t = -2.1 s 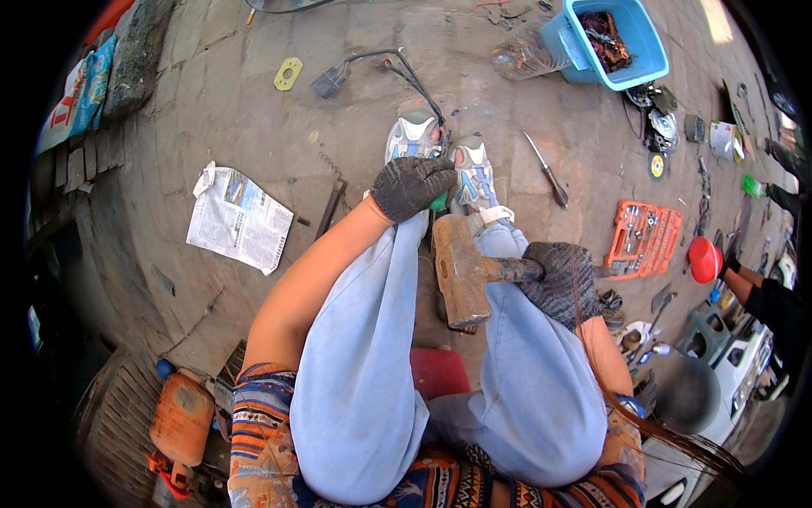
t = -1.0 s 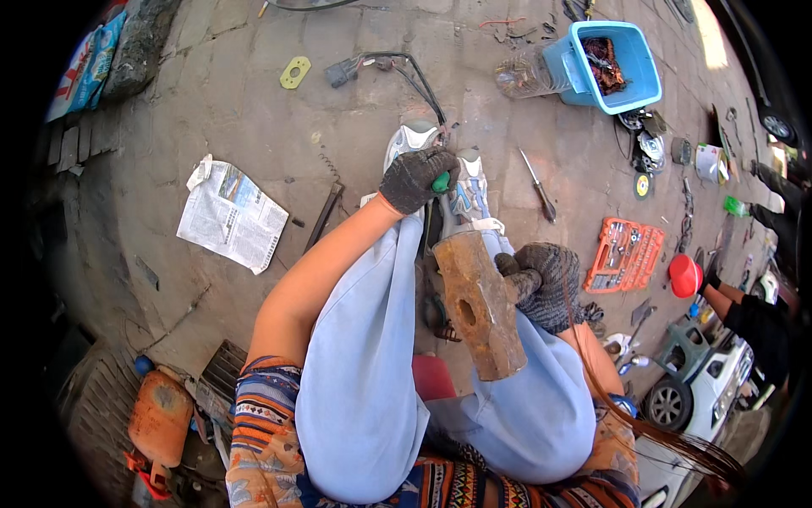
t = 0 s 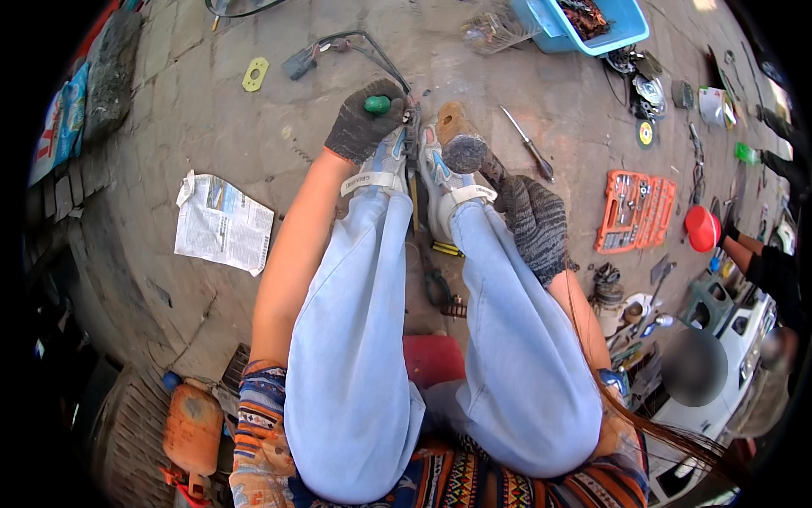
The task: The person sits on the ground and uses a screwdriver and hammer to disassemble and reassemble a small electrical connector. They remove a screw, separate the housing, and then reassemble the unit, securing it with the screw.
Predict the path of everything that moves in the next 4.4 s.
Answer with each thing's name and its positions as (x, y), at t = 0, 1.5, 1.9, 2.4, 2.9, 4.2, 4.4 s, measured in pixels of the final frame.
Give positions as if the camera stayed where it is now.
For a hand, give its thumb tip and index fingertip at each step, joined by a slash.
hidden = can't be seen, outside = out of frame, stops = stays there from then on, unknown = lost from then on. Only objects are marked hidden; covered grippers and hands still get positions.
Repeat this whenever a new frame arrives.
rusty sledge hammer: (464, 142) (520, 97) (525, 175) (503, 197) (508, 188) stops
green-handled screwdriver: (378, 105) (387, 88) (339, 75) (325, 107) (315, 136) stops
black electrical module with cables and connector: (412, 127) (412, 127) (412, 127) (412, 127) (421, 120) (420, 145) (420, 146)
left hand: (401, 105)/(402, 100) (415, 91)/(414, 80) (371, 68)/(372, 66) (374, 131)/(354, 117) (424, 144)/(410, 120) (435, 182)/(418, 124) (435, 184)/(421, 128)
right hand: (512, 185)/(504, 195) (532, 162)/(526, 156) (530, 204)/(536, 216) (527, 218)/(535, 229) (430, 141)/(442, 121) (426, 188)/(433, 137) (426, 188)/(432, 143)

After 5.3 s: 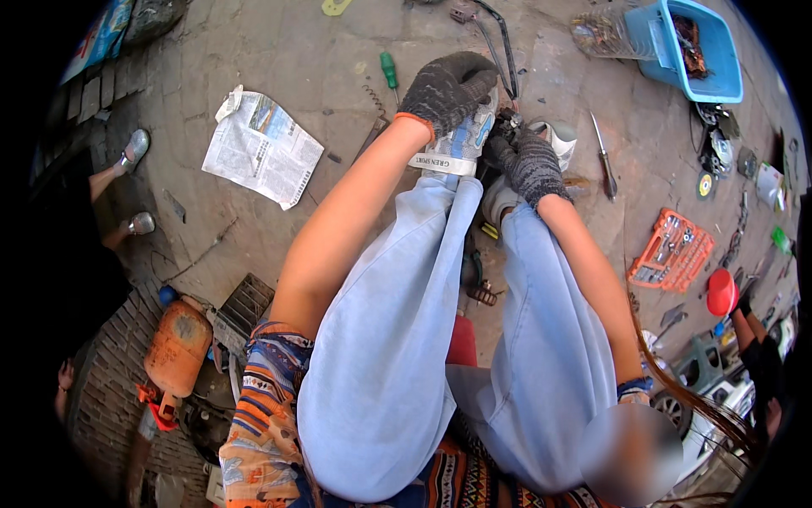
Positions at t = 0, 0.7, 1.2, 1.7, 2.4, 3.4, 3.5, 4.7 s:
black electrical module with cables and connector: (506, 128) (504, 136) (506, 129) (509, 129) (489, 93) (476, 239) (469, 229) (482, 164)
left hand: (490, 79)/(486, 70) (500, 132)/(486, 121) (508, 146)/(487, 141) (509, 141)/(487, 132) (473, 37)/(448, 66) (436, 96)/(413, 132) (441, 82)/(418, 119) (487, 167)/(468, 155)
right hand: (494, 144)/(512, 138) (599, 168)/(610, 166) (608, 180)/(621, 175) (613, 182)/(624, 169) (589, 313)/(600, 301) (616, 363)/(622, 350) (615, 360)/(622, 348) (608, 301)/(607, 292)

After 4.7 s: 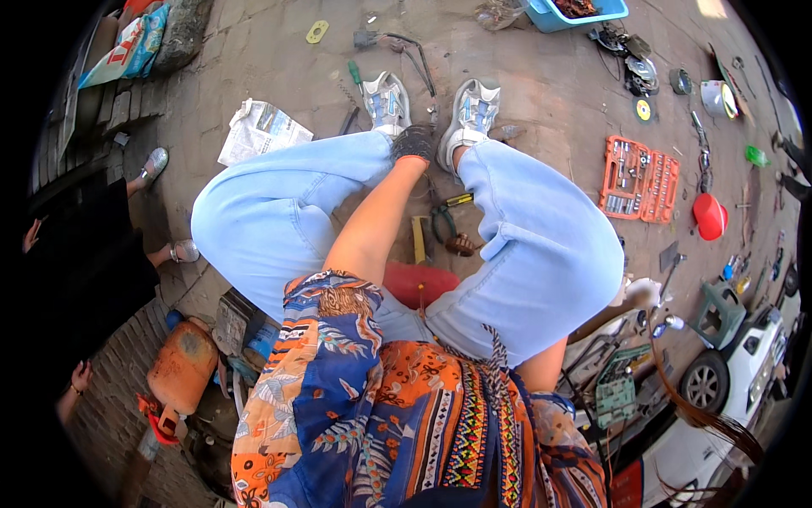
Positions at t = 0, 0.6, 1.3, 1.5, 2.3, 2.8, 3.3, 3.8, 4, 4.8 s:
long brown-handled screwdriver: hidden (545, 86) (453, 82) (452, 85) (438, 69) (429, 59) (404, 50) (400, 53) (398, 52) (393, 61)
black electrical module with cables and connector: (431, 124) (431, 115) (431, 120) (430, 118) (440, 103) (448, 91) (448, 91) (436, 99) (428, 99) (429, 94)
left hand: (439, 132)/(425, 131) (442, 135)/(435, 136) (441, 155)/(432, 150) (434, 147)/(428, 149) (470, 89)/(471, 70) (448, 68)/(447, 64) (432, 52)/(428, 56) (426, 55)/(424, 54) (424, 55)/(422, 53) (422, 65)/(421, 59)
right hand: (580, 222)/(578, 218) (558, 101)/(559, 96) (471, 80)/(463, 71) (468, 82)/(459, 76) (450, 52)/(457, 31) (515, 182)/(529, 182) (521, 142)/(532, 142) (451, 138)/(451, 127) (442, 137)/(445, 130) (432, 139)/(434, 134)

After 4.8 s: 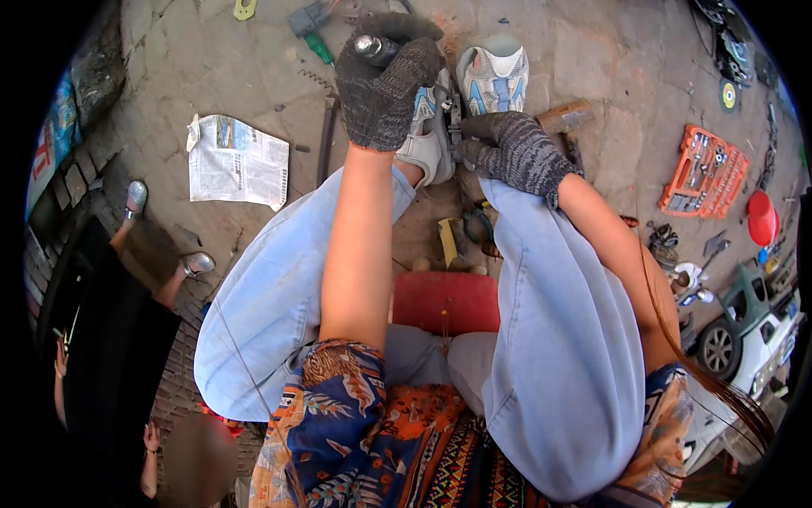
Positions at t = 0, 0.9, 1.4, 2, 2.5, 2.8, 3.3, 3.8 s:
long brown-handled screwdriver: (372, 48) (378, 41) (383, 41) (406, 26) (413, 26) (433, 33) (420, 30) (443, 33)
left hand: (432, 49)/(427, 33) (434, 46)/(429, 29) (435, 45)/(429, 27) (454, 21)/(456, 26) (455, 14)/(461, 26) (476, 27)/(478, 37) (464, 27)/(466, 31) (488, 31)/(486, 32)

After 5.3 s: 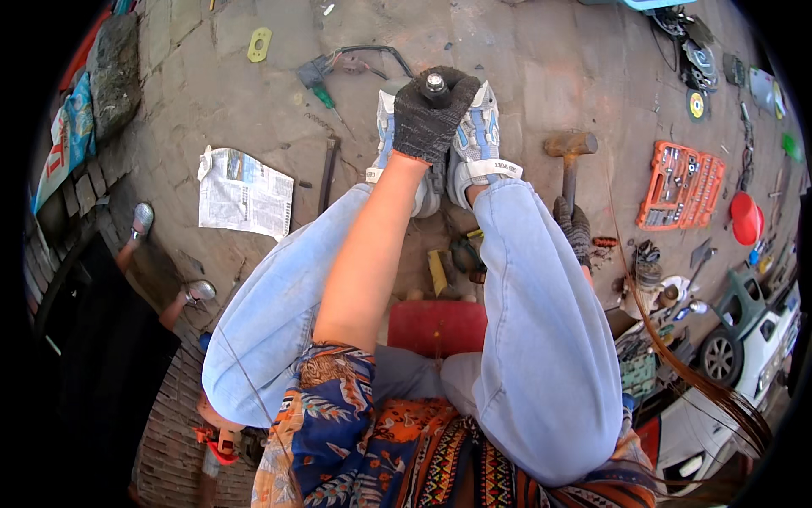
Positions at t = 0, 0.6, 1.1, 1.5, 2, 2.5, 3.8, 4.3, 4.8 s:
rusty sledge hammer: (570, 156) (726, 145) (789, 217) (797, 265) hidden hidden (591, 134) (545, 126) (545, 126)
long brown-handled screwdriver: (435, 88) (505, 117) (505, 111) (519, 121) (518, 127) (507, 120) (499, 153) (500, 150) (475, 110)
black electrical module with cables and connector: hidden hidden hidden hidden (436, 160) (436, 160) (436, 160) (436, 160) (435, 144)
left hand: (473, 89)/(470, 85) (512, 113)/(513, 100) (513, 114)/(516, 102) (525, 112)/(528, 105) (518, 131)/(524, 113) (513, 119)/(515, 106) (503, 146)/(503, 123) (500, 157)/(486, 128) (448, 153)/(419, 131)
right hand: (560, 199)/(554, 215) (678, 213)/(648, 216) (666, 227)/(645, 240) (665, 248)/(634, 246) (731, 282)/(688, 261) (715, 258)/(692, 256) (581, 181)/(589, 194) (482, 163)/(494, 125) (488, 144)/(488, 127)

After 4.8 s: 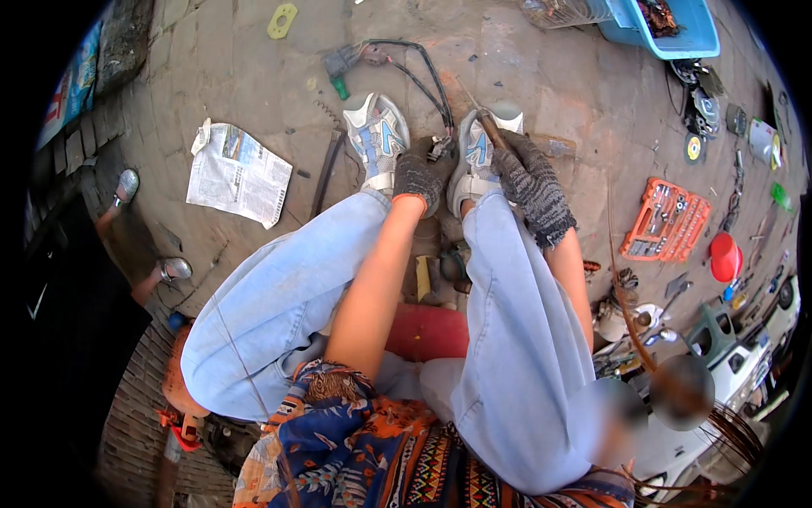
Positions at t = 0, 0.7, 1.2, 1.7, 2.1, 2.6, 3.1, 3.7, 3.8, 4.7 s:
long brown-handled screwdriver: (488, 123) (556, 81) (595, 81) (602, 90) (574, 58) (515, 57) (500, 95) (487, 96) (488, 96) (503, 94)
black electrical module with cables and connector: (441, 150) (495, 148) (513, 182) (512, 195) (501, 179) (466, 166) (448, 195) (444, 209) (444, 208) (451, 198)
left hand: (454, 161)/(427, 135) (492, 167)/(487, 129) (519, 207)/(517, 148) (515, 224)/(524, 164) (481, 189)/(516, 118) (471, 221)/(474, 124) (430, 242)/(460, 145) (430, 268)/(462, 156) (430, 269)/(461, 156) (468, 252)/(463, 164)
right hand: (497, 158)/(498, 141) (531, 112)/(535, 100) (562, 118)/(553, 121) (568, 133)/(562, 130) (545, 114)/(539, 102) (480, 106)/(468, 92) (465, 201)/(484, 123) (455, 208)/(475, 135) (452, 206)/(474, 137) (476, 169)/(488, 127)

